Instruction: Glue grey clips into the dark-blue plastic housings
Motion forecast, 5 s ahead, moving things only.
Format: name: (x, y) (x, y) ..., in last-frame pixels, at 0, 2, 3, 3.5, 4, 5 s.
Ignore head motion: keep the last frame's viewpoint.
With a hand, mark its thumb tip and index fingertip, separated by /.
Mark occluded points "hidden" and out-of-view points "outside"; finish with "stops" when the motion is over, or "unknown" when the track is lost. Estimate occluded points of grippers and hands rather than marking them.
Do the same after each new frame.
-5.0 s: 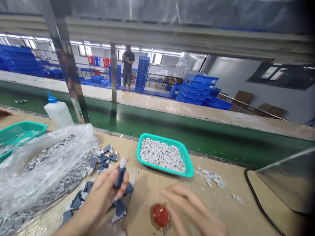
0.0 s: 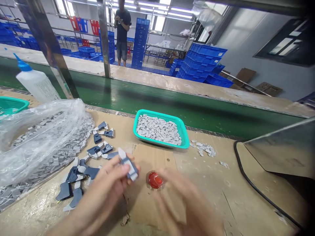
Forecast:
dark-blue plastic housing: (128, 166) (82, 96) (82, 96) (82, 96) (82, 96) hidden
dark-blue plastic housing: hidden (130, 189) (135, 191) (133, 195) (125, 179) (102, 97)
small grey clip: hidden (161, 185) (163, 192) hidden hidden hidden
left hand: (130, 161)/(132, 155) (135, 192)/(134, 167) (139, 199)/(139, 190) (142, 203)/(140, 194) (124, 174)/(127, 155) (136, 143)/(145, 138)
right hand: (158, 187)/(158, 168) (172, 195)/(162, 193) (167, 199)/(160, 190) unknown

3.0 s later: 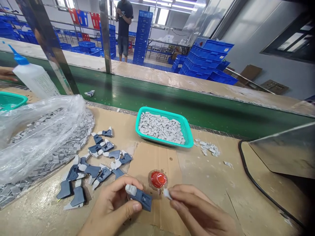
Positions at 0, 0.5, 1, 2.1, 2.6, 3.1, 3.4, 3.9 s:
dark-blue plastic housing: (140, 197) (137, 202) (128, 184) (102, 93) stops
dark-blue plastic housing: hidden hidden hidden hidden hidden hidden (108, 144) (113, 150)
small grey clip: hidden hidden hidden (172, 165) (169, 172) (167, 177) (165, 180) (165, 179)
left hand: (142, 202)/(142, 191) (145, 207)/(143, 196) (126, 175)/(129, 155) (138, 142)/(148, 137) outside/(146, 205) (111, 151)/(117, 144) (113, 146)/(115, 145) (114, 140)/(119, 137)

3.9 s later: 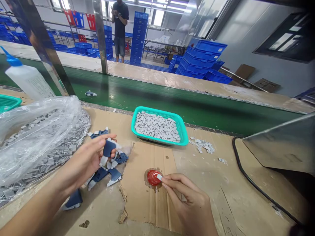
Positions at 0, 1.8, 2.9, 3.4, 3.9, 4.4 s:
dark-blue plastic housing: (108, 149) (115, 174) (110, 93) stops
dark-blue plastic housing: hidden (92, 146) (92, 146) (92, 146) (94, 145) (98, 152)
small grey clip: hidden hidden (148, 183) (153, 181) (157, 179) (159, 177)
left hand: (109, 140)/(114, 136) (118, 172)/(124, 153) (150, 182)/(147, 177) unknown

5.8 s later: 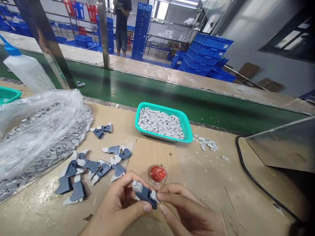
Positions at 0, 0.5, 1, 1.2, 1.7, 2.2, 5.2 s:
dark-blue plastic housing: (145, 195) (137, 184) (122, 117) (119, 101) (115, 95) (112, 90) hidden
dark-blue plastic housing: (98, 133) (98, 133) (98, 133) (98, 133) (98, 133) (100, 136) (150, 153)
left hand: (155, 202)/(149, 192) (145, 192)/(144, 178) unknown

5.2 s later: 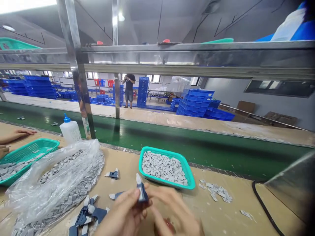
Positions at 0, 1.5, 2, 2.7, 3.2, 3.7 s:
dark-blue plastic housing: (142, 191) (110, 140) stops
dark-blue plastic housing: hidden hidden hidden (100, 193) (115, 188) (126, 203)
small grey clip: hidden (156, 223) (163, 223) (172, 224) (168, 230) (168, 229)
left hand: (140, 183)/(145, 184) outside/(128, 227) unknown

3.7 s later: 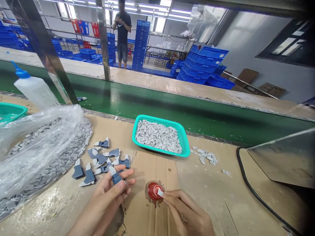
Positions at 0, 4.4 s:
dark-blue plastic housing: (116, 178) (103, 109)
right hand: (173, 202)/(162, 198) (208, 227)/(199, 211)

